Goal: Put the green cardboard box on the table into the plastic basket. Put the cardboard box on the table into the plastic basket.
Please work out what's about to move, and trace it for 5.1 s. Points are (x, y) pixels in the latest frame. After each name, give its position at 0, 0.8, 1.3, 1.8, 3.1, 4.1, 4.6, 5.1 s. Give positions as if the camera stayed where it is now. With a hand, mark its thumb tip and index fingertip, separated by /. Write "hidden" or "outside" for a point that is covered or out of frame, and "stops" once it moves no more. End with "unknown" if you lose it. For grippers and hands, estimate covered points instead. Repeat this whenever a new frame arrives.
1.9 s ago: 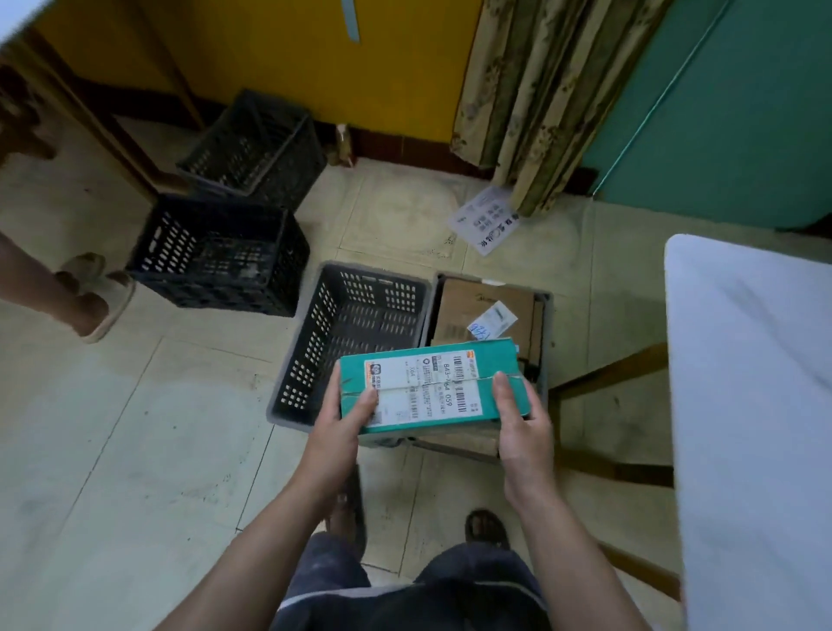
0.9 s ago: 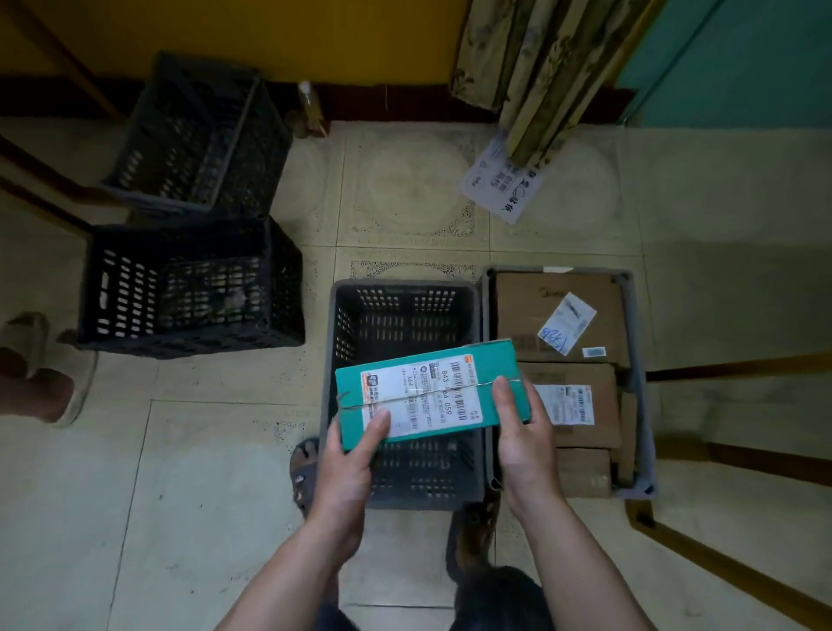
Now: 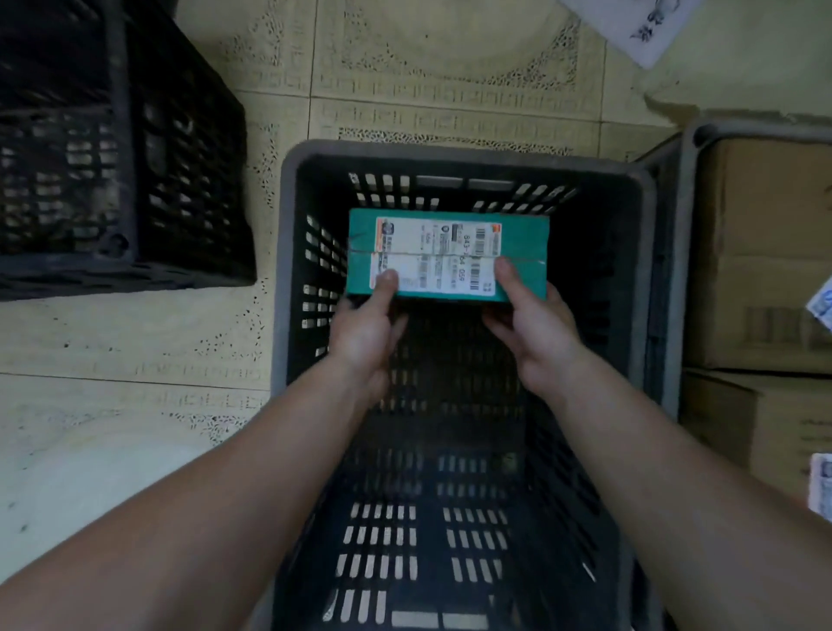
green cardboard box with shipping label: (447, 255) (416, 246) (417, 254) (417, 266) (417, 266) hidden hidden hidden
left hand: (396, 284)/(378, 288) (373, 266)/(372, 273) (378, 266)/(383, 271) (521, 371)/(501, 348) unknown
right hand: (494, 267)/(503, 267) (448, 249)/(463, 258) (472, 254)/(499, 269) (599, 330)/(576, 328) unknown

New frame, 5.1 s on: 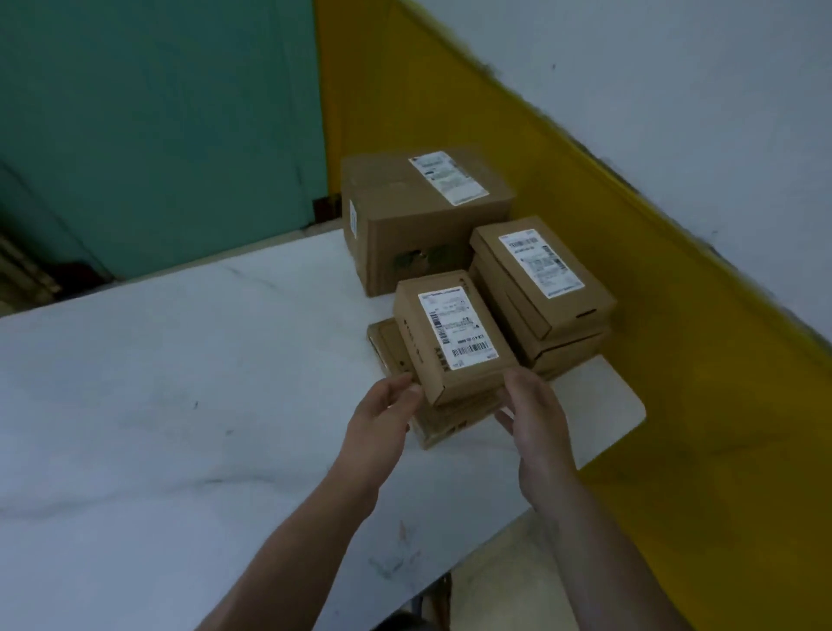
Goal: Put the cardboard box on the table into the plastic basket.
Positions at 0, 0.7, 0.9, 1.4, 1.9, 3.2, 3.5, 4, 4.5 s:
small brown cardboard box with black print: (454, 333) (440, 327) (418, 324) (329, 347) (282, 341) (287, 370) (296, 361) stops
left hand: (414, 385)/(419, 375) (432, 362)/(420, 343) (411, 377)/(397, 350) (306, 363)/(286, 355) (277, 376)/(271, 373) (242, 386)/(216, 352) (243, 384)/(201, 346) (219, 335)/(173, 303) (235, 356)/(184, 300)
right hand: (505, 370)/(501, 362) (495, 361)/(496, 357) (469, 362)/(478, 357) (389, 385)/(396, 365) (328, 369)/(338, 335) (304, 362)/(307, 315) (329, 366)/(328, 320) (333, 372)/(331, 310) (339, 371)/(334, 313)

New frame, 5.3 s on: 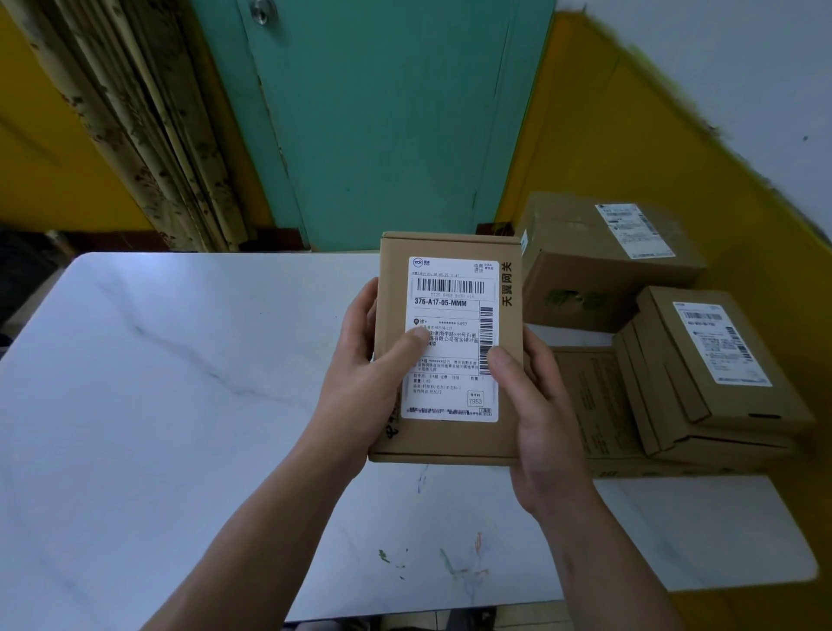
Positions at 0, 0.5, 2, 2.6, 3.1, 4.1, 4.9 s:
small brown cardboard box with black print: (447, 347) (452, 349) (347, 361) (363, 390) (351, 452) outside outside
left hand: (423, 330)/(388, 274) (426, 346)/(394, 283) (317, 360)/(304, 318) (325, 428)/(312, 331) (310, 488)/(281, 418) outside outside
right hand: (492, 357)/(496, 316) (493, 355)/(500, 319) (370, 397)/(389, 333) (397, 438)/(405, 360) (385, 508)/(380, 424) outside outside

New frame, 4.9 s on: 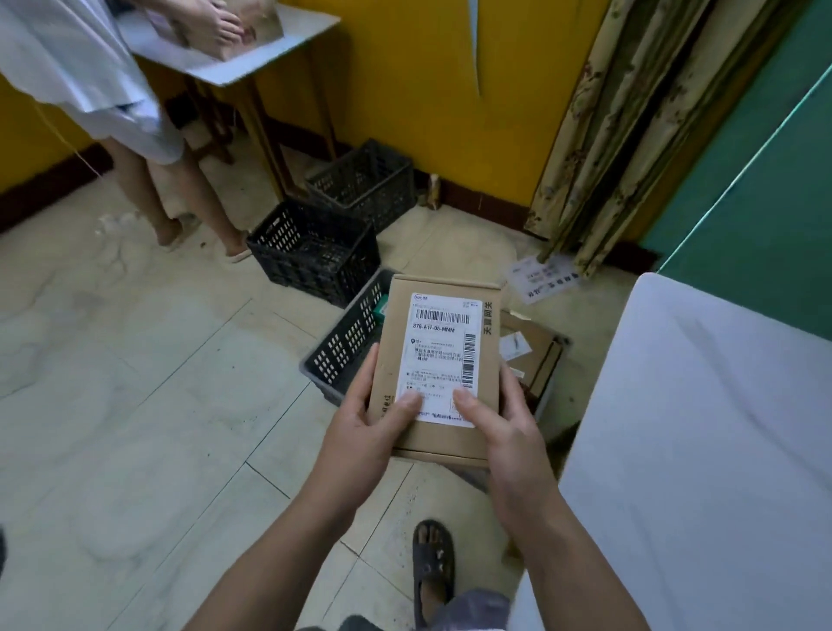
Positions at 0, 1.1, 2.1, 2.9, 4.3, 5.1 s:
small brown cardboard box with black print: (437, 367) (348, 233) (374, 308) (388, 340) stops
left hand: (420, 391)/(388, 338) (318, 238)/(330, 239) (351, 307)/(350, 304) (372, 346)/(366, 338) (386, 309)/(393, 301) (378, 277)/(398, 269)
right hand: (453, 391)/(473, 343) (370, 246)/(414, 261) (387, 322)/(396, 325) (398, 351)/(406, 354) (398, 312)/(396, 311) (407, 292)/(406, 287)

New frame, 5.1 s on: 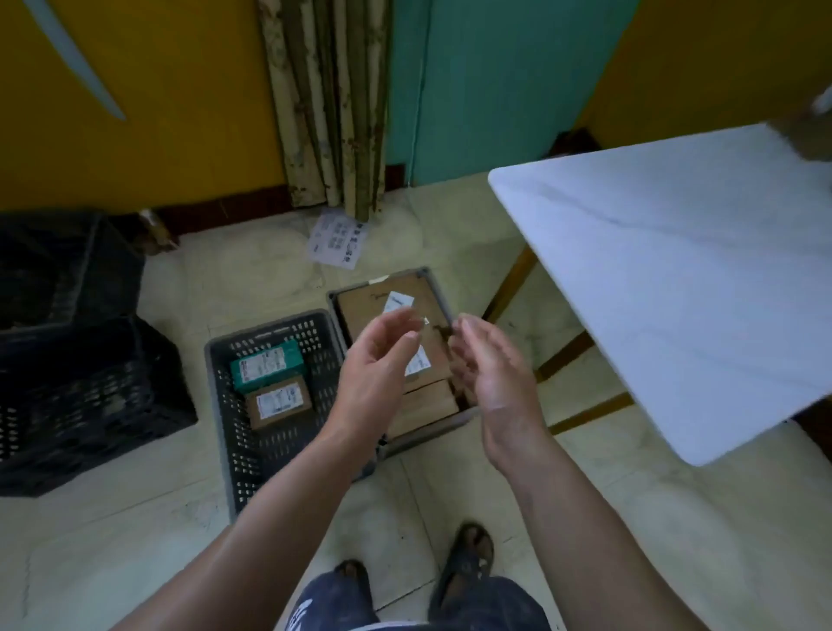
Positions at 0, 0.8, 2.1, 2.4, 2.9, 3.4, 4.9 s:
left hand: (415, 332)/(421, 307) outside outside outside outside outside outside
right hand: (461, 319)/(451, 317) outside outside outside outside outside outside

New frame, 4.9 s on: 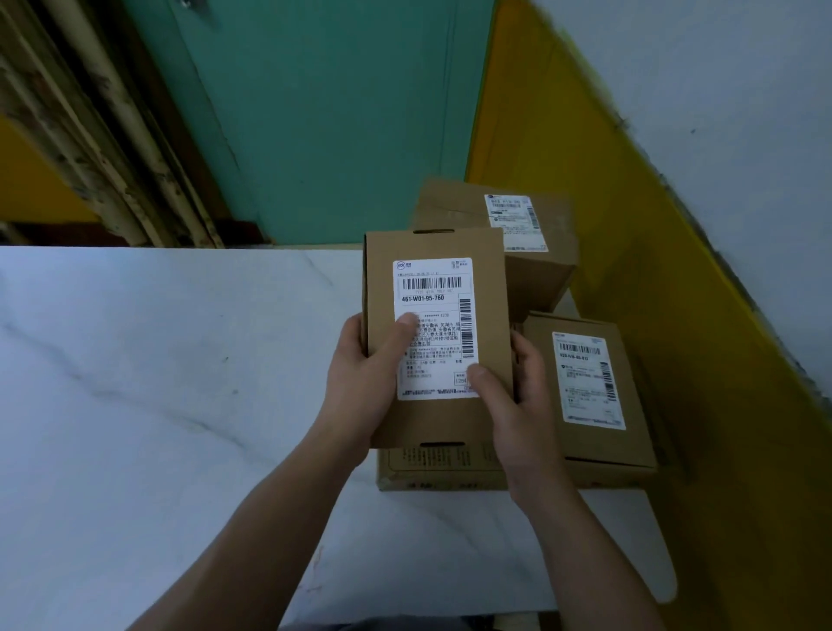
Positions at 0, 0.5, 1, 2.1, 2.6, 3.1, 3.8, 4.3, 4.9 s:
flat brown cardboard box with shipping label: (437, 338) (452, 347) (449, 362) (455, 365) (454, 362) (458, 364) (458, 359) (448, 354) (395, 352)
left hand: (410, 313)/(398, 308) (420, 319)/(411, 308) (414, 292)/(420, 298) (423, 318)/(421, 305) (419, 314)/(396, 296) (425, 349)/(398, 298) (421, 339)/(392, 292) (416, 358)/(384, 291) (356, 349)/(321, 300)
right hand: (469, 369)/(490, 334) (478, 315)/(485, 302) (473, 330)/(484, 311) (481, 344)/(490, 320) (478, 353)/(489, 318) (482, 356)/(489, 321) (480, 365)/(491, 322) (474, 353)/(486, 304) (416, 366)/(449, 311)

